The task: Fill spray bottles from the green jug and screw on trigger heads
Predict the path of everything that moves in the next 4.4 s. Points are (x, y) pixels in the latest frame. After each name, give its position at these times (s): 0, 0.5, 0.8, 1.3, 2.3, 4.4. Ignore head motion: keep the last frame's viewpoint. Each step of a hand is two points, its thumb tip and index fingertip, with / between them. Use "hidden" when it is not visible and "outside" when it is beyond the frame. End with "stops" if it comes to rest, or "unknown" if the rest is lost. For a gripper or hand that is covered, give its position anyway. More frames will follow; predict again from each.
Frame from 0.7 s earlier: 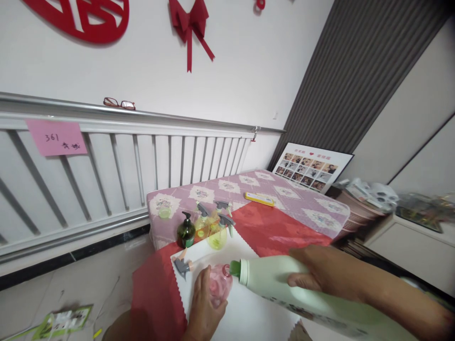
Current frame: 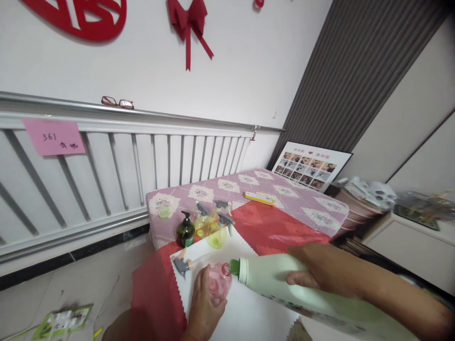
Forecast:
pale green detergent jug: (309, 293) (309, 293) (308, 293) (308, 293) (298, 276) (266, 255)
grey and pink trigger head: (182, 265) (182, 265) (182, 265) (182, 265) (182, 265) (194, 210)
right hand: (287, 272)/(296, 273) (288, 272)/(296, 273) (289, 273)/(296, 273) (288, 271)/(296, 273) (296, 251)/(292, 251) (197, 225)/(192, 213)

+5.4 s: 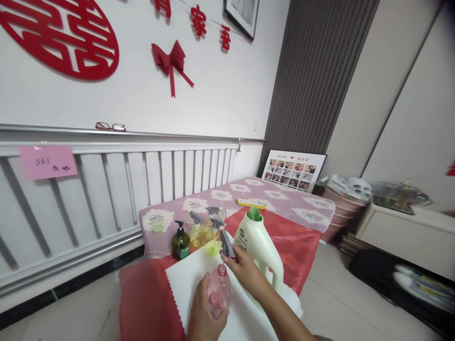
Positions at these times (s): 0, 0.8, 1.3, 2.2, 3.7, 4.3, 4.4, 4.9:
pink translucent spray bottle: (218, 292) (221, 293) (219, 295) (220, 294) (218, 297) (222, 304) (222, 304) (224, 307)
grey and pink trigger head: (227, 243) (224, 256) (226, 260) (224, 264) (223, 263) (225, 268) (226, 268) (231, 273)
left hand: (217, 307)/(205, 275) (220, 313)/(207, 275) (221, 314)/(208, 275) (220, 314)/(208, 274) (223, 312)/(218, 275) (224, 311)/(223, 280) (227, 308)/(217, 282) (222, 323)/(219, 287)
right hand: (222, 255)/(222, 254) (221, 269)/(220, 267) (220, 273)/(220, 271) (221, 274)/(219, 273) (220, 277)/(218, 272) (225, 283)/(221, 276) (225, 282)/(222, 277) (230, 286)/(225, 278)

